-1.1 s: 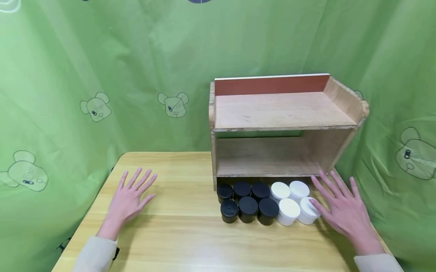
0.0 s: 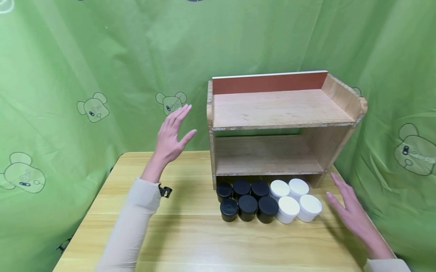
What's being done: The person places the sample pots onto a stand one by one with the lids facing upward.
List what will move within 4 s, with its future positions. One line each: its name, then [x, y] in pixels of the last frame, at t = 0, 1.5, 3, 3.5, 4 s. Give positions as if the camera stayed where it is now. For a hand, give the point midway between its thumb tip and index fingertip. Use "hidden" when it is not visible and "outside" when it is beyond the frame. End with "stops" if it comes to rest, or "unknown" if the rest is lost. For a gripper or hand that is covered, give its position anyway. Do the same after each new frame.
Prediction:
white sample pot: [309, 209] [308, 208] [309, 207] [310, 208] [315, 199]
left hand: [204, 119] [225, 110] stops
right hand: [340, 184] [315, 201] [315, 201] [316, 202] [321, 194]

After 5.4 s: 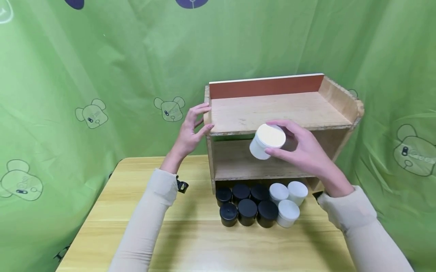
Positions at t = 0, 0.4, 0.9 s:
white sample pot: [267, 141] [247, 121] [230, 99]
right hand: [277, 137] [256, 115] [237, 93]

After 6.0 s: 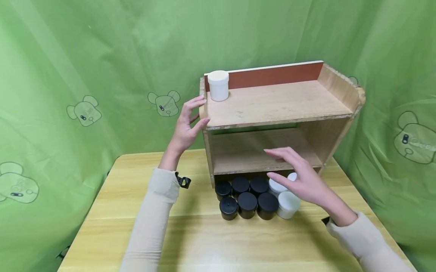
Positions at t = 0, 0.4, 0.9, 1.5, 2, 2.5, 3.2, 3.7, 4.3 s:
white sample pot: [294, 181] [294, 181] [294, 181] [296, 184] [297, 184] [300, 188] [303, 185] [301, 174] [283, 154]
right hand: [278, 162] [295, 172] [306, 175] [304, 179] [305, 180] [308, 181] [315, 180] [313, 169] [300, 150]

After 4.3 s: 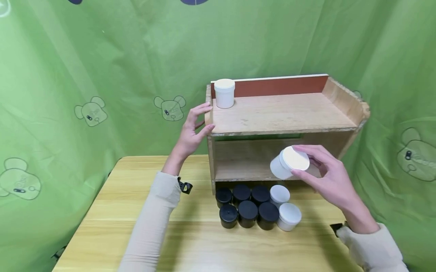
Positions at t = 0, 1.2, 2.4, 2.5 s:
white sample pot: [290, 162] [253, 121] [228, 105] [228, 105]
right hand: [304, 160] [266, 115] [239, 97] [238, 97]

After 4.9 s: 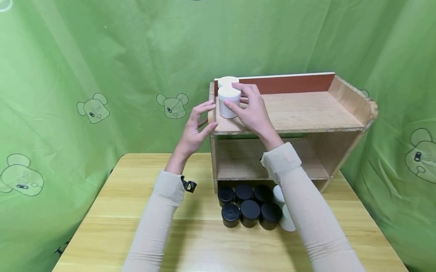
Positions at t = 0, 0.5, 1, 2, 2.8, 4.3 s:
right hand: [239, 94] [243, 94] [257, 102] [293, 146] [302, 182] [300, 214]

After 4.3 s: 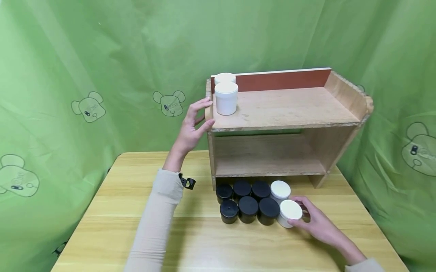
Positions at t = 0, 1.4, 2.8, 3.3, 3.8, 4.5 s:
white sample pot: [290, 214] [297, 198] [295, 155] [285, 136] [282, 115] [268, 92]
right hand: [298, 209] [304, 194] [305, 152] [295, 132] [291, 108] [276, 85]

